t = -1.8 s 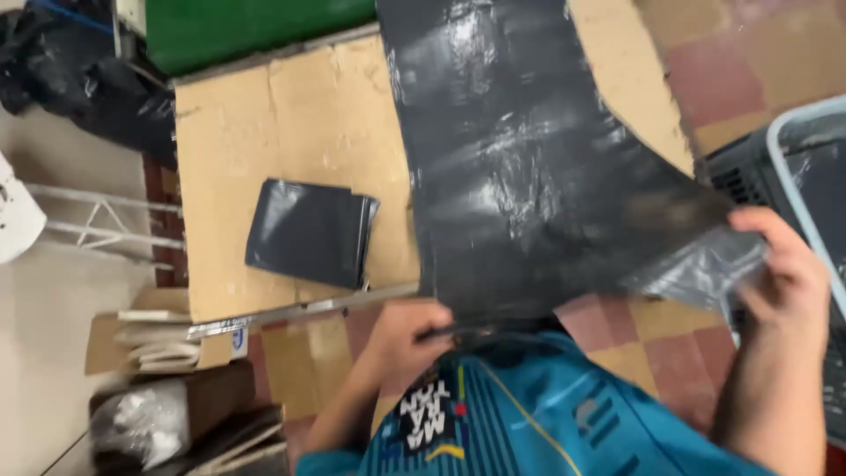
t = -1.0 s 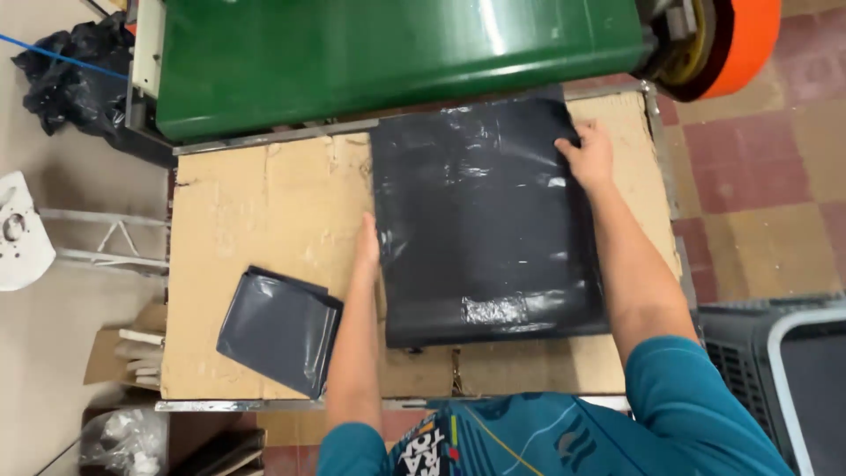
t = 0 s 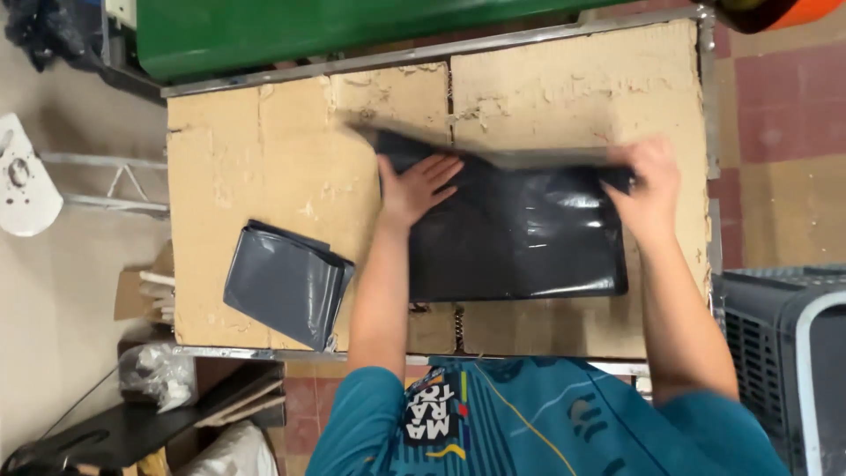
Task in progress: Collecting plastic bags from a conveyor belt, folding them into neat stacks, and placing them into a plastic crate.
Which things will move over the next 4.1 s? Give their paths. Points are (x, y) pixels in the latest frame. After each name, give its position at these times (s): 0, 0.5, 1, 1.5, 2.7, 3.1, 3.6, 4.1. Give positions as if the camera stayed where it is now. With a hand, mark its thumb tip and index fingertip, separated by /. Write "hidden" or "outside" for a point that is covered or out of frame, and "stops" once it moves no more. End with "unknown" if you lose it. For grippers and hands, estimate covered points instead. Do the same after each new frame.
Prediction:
black plastic bag stack: (513, 227) (492, 233) (500, 235) (538, 252) (281, 276) (287, 281) (310, 374) outside
left hand: (377, 152)/(444, 154) (385, 197)/(382, 183) (439, 306)/(434, 303) (476, 208)/(488, 218) (237, 272)/(215, 281) (257, 258)/(236, 249) (282, 350)/(276, 354) (435, 415)/(431, 399)
right hand: (596, 175)/(606, 157) (604, 264)/(594, 262) (462, 321)/(455, 281) (561, 298)/(554, 308) (323, 293)/(329, 281) (312, 308)/(339, 279) (334, 369)/(330, 328) outside

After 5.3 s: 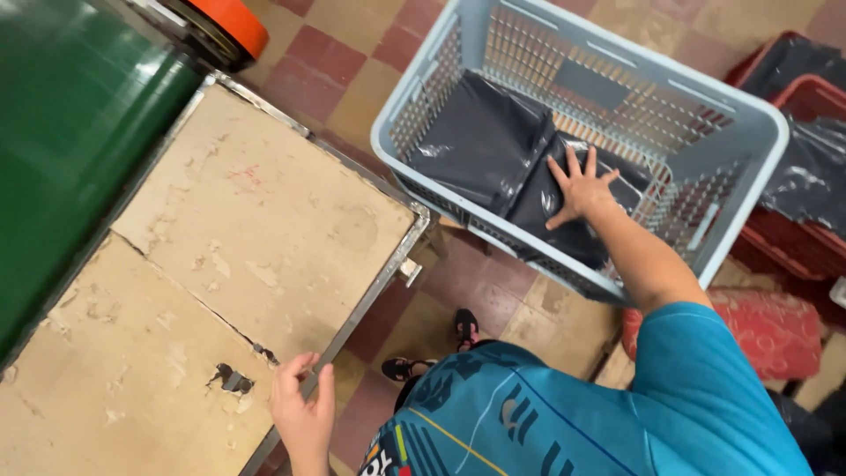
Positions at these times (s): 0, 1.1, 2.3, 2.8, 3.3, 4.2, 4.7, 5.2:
black plastic bag stack: hidden outside outside outside outside outside (9, 323) (115, 450)
black plastic bag stack: hidden outside outside outside outside outside outside (143, 303)
left hand: (325, 366)/(314, 357) (270, 446)/(262, 442) outside (106, 415)/(108, 414) (57, 365)/(64, 365) outside outside/(1, 429) outside
right hand: (547, 231)/(549, 158) (439, 215)/(427, 204) (267, 319)/(276, 299) (214, 294)/(204, 273) (154, 232)/(158, 212) (94, 203)/(105, 207) (173, 230)/(180, 229) (202, 468)/(180, 416)

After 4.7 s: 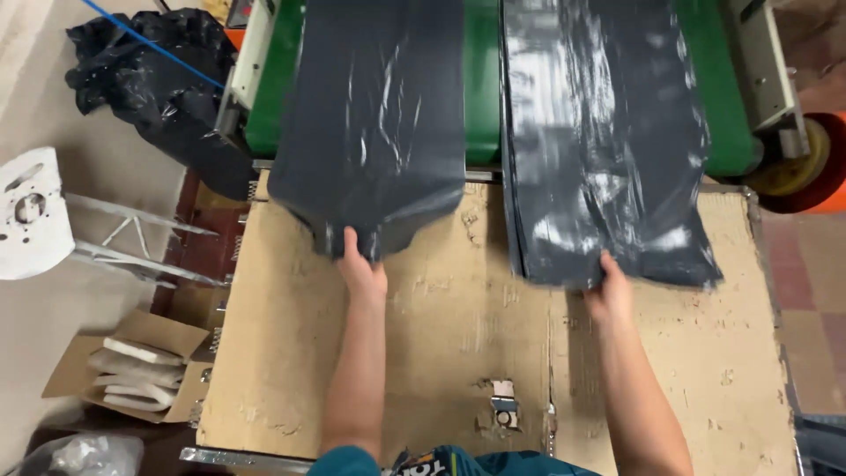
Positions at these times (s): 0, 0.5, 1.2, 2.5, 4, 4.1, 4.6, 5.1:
black plastic bag stack: (374, 126) (350, 319) (386, 278) (376, 290) (377, 351) (383, 354) (405, 358) (358, 392)
black plastic bag stack: (601, 143) (592, 318) (592, 318) (592, 318) (592, 318) (592, 318) (592, 318) (613, 299)
left hand: (348, 222)/(350, 224) outside (278, 364)/(251, 357) (375, 297)/(376, 277) (312, 442)/(301, 414) (320, 452)/(312, 444) (330, 356)/(332, 354) (383, 407)/(373, 381)
right hand: (601, 251)/(597, 251) outside/(525, 438) (446, 323)/(458, 310) (423, 219)/(422, 199) (372, 403)/(374, 361) (350, 459)/(343, 411) (432, 420)/(429, 408) (694, 393)/(747, 394)

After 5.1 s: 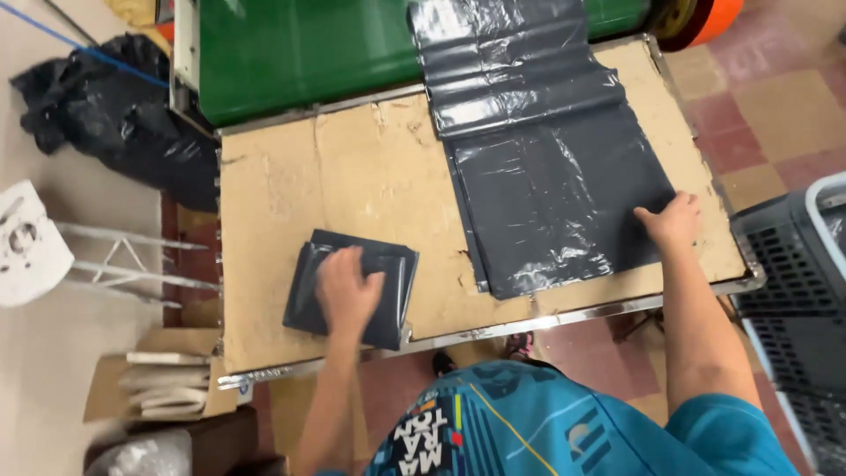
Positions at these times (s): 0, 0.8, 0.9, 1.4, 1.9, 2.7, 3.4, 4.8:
black plastic bag stack: (545, 152) (543, 124) (547, 132) (567, 262) (517, 201) (530, 206) (537, 237) (589, 232)
left hand: (370, 279)/(355, 259) (491, 264)/(498, 245) (496, 273)/(504, 258) (519, 366)/(534, 352) (433, 136)/(420, 147) (454, 155)/(496, 164) (452, 227)/(430, 207) (545, 190)/(534, 202)
right hand: (632, 212)/(674, 199) (672, 150)/(712, 125) (708, 176)/(742, 149) (827, 293)/(836, 271) (587, 110)/(595, 102) (595, 102)/(598, 95) (651, 239)/(635, 238) (623, 274)/(610, 283)

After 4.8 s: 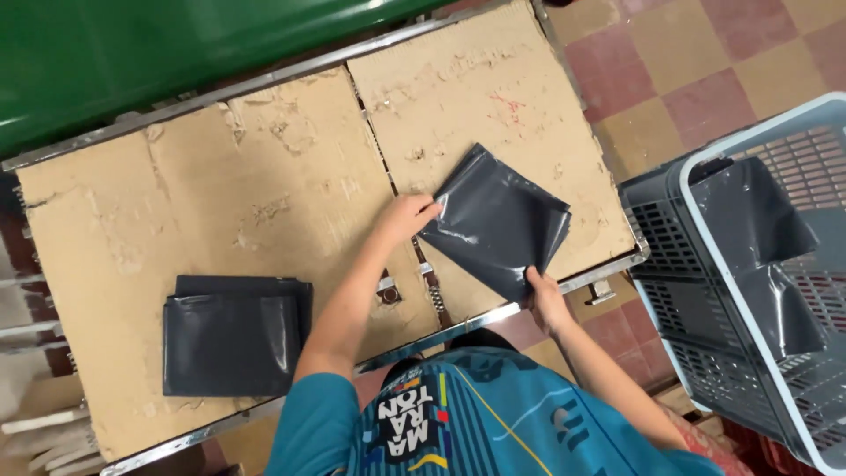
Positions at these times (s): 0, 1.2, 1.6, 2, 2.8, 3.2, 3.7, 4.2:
black plastic bag stack: (234, 337) (252, 319) (244, 314) hidden hidden hidden hidden hidden
black plastic bag stack: (496, 222) (437, 289) (308, 316) (230, 323) (230, 320) (276, 351) (561, 309) (757, 329)
left hand: (440, 201)/(433, 210) (157, 355)/(156, 357) (173, 321)/(154, 328) (157, 344)/(149, 339) (200, 303)/(163, 294) (264, 332)/(249, 314) (457, 355)/(460, 351) (491, 340)/(487, 324)
right hand: (529, 269)/(519, 279) (469, 280)/(472, 272) (330, 328)/(340, 289) (269, 315)/(278, 306) (236, 415)/(218, 362) (298, 334)/(294, 272) (601, 337)/(599, 322) (770, 345)/(761, 346)

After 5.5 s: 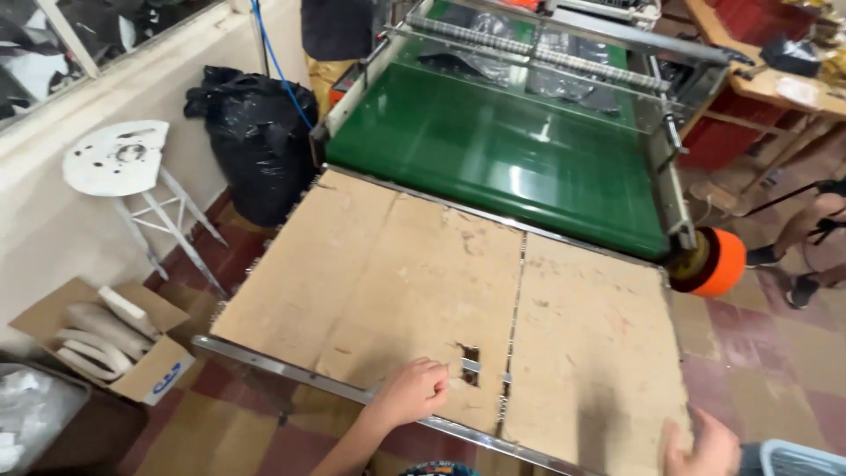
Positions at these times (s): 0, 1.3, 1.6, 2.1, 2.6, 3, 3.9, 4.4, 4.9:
black plastic bag stack: (469, 46) (469, 46) (469, 46) (469, 46) (469, 46) (469, 46) (435, 129) (389, 199) (349, 276)
black plastic bag stack: (572, 70) (572, 70) (572, 70) (572, 70) (572, 70) (572, 70) (573, 167) (548, 243) (531, 297)
left hand: (437, 385)/(432, 389) (351, 303)/(354, 305) (352, 304)/(353, 307) (352, 309)/(354, 310) (378, 278)/(377, 281) (416, 218)/(413, 223) (398, 185)/(405, 195) (360, 277)/(360, 277) (291, 411)/(286, 415)
right hand: (642, 406)/(662, 393) (487, 363)/(515, 344) (487, 362)/(516, 344) (486, 363)/(515, 343) (514, 344)/(522, 337) (557, 277)/(563, 278) (572, 234)/(561, 247) (555, 381)/(555, 381) (393, 372)/(413, 378)

